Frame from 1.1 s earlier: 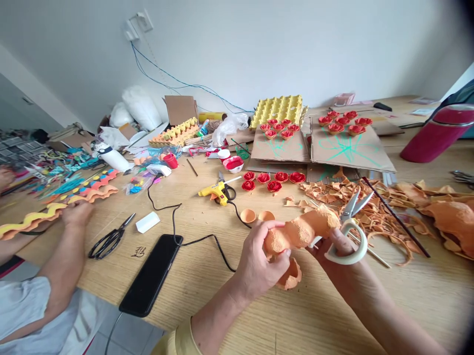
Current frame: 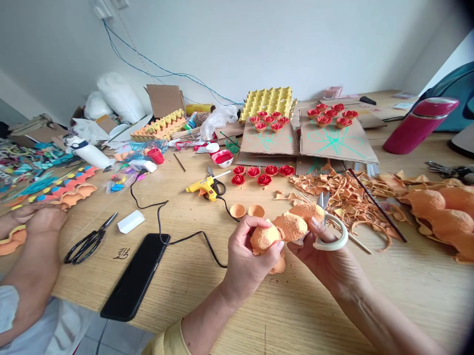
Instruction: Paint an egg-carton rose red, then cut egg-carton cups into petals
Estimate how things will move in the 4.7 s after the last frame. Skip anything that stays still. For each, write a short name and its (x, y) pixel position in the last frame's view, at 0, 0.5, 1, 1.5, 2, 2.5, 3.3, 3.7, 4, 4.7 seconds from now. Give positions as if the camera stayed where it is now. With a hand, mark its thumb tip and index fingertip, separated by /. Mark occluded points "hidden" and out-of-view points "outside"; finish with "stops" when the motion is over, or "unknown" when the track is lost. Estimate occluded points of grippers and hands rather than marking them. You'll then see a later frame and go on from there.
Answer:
white-handled scissors: (327, 223) (347, 219) (339, 208) (331, 218) (324, 218) (321, 218) (353, 198) (358, 195) (333, 210) (305, 218)
orange egg-carton piece (strip cut down to one cup): (290, 228) (316, 219) (306, 219) (294, 229) (282, 239) (273, 247) (246, 226) (249, 222) (246, 234) (281, 228)
torn orange egg-carton cup: hidden (266, 253) (260, 237) (266, 240) stops
torn orange egg-carton cup: hidden hidden hidden hidden hidden (294, 231) (323, 211) (346, 209) (359, 208) (359, 208)
left hand: (281, 242)/(269, 231) (268, 257)/(264, 240) (266, 238)/(268, 234) (285, 244)/(281, 223) (284, 251)/(282, 228) (285, 257)/(283, 238) (241, 223)/(246, 214) (241, 214)/(242, 206) (251, 225)/(253, 220) (298, 225)/(289, 216)
right hand: (309, 219)/(303, 211) (327, 210)/(320, 204) (316, 213)/(311, 208) (298, 232)/(295, 215) (291, 235)/(299, 221) (293, 233)/(292, 219) (322, 207)/(324, 205) (355, 200)/(363, 204) (316, 217)/(324, 222) (304, 239)/(308, 234)

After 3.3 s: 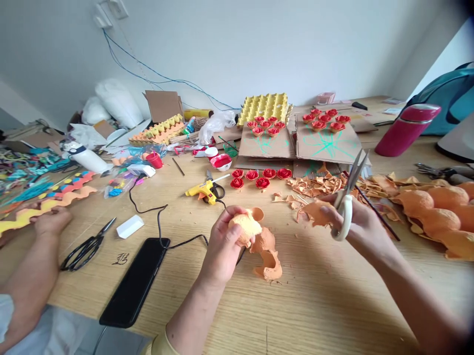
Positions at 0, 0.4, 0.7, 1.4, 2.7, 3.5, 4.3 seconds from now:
white-handled scissors: (346, 199) (351, 196) (328, 211) (301, 219) (308, 221) (309, 223) (294, 233)
orange egg-carton piece (strip cut down to one cup): (245, 228) (248, 224) (245, 236) (279, 230) (290, 239) (280, 226) (265, 211)
torn orange egg-carton cup: (318, 212) (340, 210) (352, 208) stops
left hand: (241, 225)/(245, 216) (240, 216)/(241, 209) (250, 227)/(252, 223) (295, 225)/(287, 217) (283, 238)/(281, 230) (290, 233)/(283, 213) (254, 204)/(267, 199)
right hand: (318, 208)/(320, 206) (349, 201)/(356, 205) (313, 218)/(320, 222) (301, 239)/(305, 235) (298, 228)/(305, 233) (287, 237)/(294, 231) (287, 243)/(296, 250)

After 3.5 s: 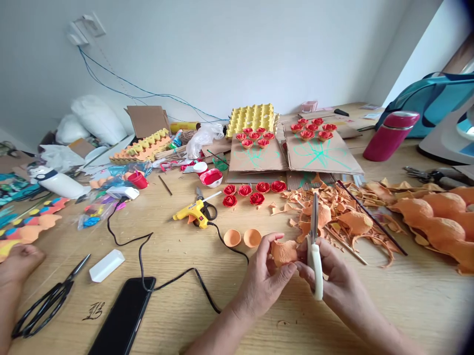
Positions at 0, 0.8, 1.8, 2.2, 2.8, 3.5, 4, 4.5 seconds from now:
white-handled scissors: (315, 248) (299, 259) (298, 259) (301, 256) (297, 262) (294, 268) (298, 272) (298, 272)
orange egg-carton piece (strip cut down to one cup): (284, 253) (265, 238) (258, 240) (265, 237) (258, 233) (264, 239) (275, 248) (274, 249)
left hand: (296, 264)/(284, 237) (252, 231)/(265, 222) (252, 235)/(264, 227) (269, 245)/(259, 227) (257, 236)/(247, 216) (259, 253)/(268, 243) (266, 262)/(286, 259) (281, 264)/(276, 258)
right hand: (293, 268)/(299, 258) (293, 273)/(304, 279) (292, 272)/(295, 276) (296, 266)/(297, 273) (292, 272)/(292, 273) (288, 279)/(293, 283) (288, 281)/(296, 281) (287, 282)/(297, 288)

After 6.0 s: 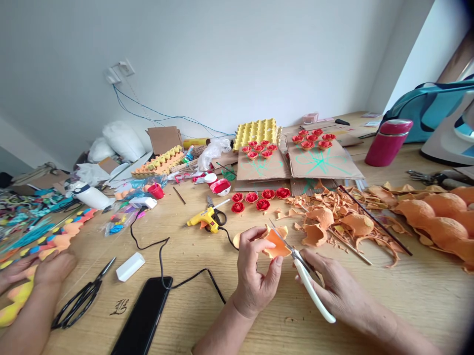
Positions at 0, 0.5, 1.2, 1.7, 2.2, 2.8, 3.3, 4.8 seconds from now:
left hand: (276, 257)/(275, 248) (280, 262)/(280, 252) (281, 263)/(273, 244) (280, 261)/(273, 241) (281, 260)/(274, 239) (275, 252)/(269, 235) (281, 261)/(277, 240) (274, 253)/(270, 237)

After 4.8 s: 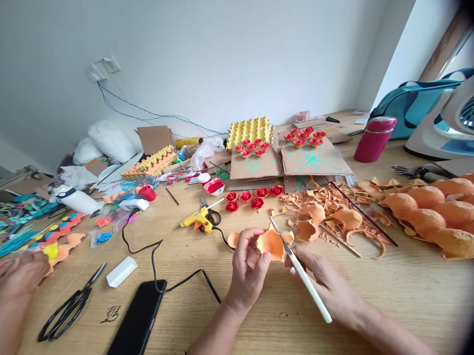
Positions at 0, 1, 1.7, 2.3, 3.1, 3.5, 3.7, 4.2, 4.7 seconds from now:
white-handled scissors: (295, 262) (297, 259) (288, 208) (265, 204) (301, 224) (298, 244) (296, 255) stops
orange egg-carton piece (strip cut down to one cup): (272, 245) (266, 239) (268, 244) (255, 237) (264, 232) (259, 231) (261, 233) (271, 239) (271, 241)
left hand: (267, 251)/(263, 235) (255, 238)/(259, 229) (252, 236)/(264, 235) (240, 232)/(253, 231) (264, 238)/(261, 225) (266, 239)/(255, 222) (269, 242)/(257, 224) (278, 251)/(263, 229) (279, 253)/(263, 230)
right hand: (287, 266)/(291, 275) (287, 262)/(296, 276) (292, 219)/(302, 217) (267, 209)/(272, 207) (302, 230)/(312, 238) unknown

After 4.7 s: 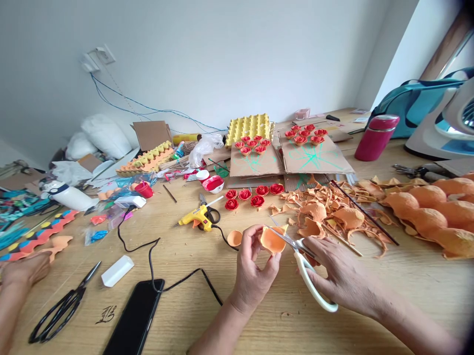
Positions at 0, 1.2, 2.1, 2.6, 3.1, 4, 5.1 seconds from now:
orange egg-carton piece (strip cut down to one cup): (273, 240) (277, 244) (277, 246) (275, 244) (276, 244) (271, 239) (278, 249)
left hand: (281, 253)/(265, 229) (278, 256)/(270, 232) (277, 257)/(272, 236) (275, 253)/(269, 234) (275, 252)/(270, 233) (268, 243)/(264, 228) (273, 248)/(278, 237)

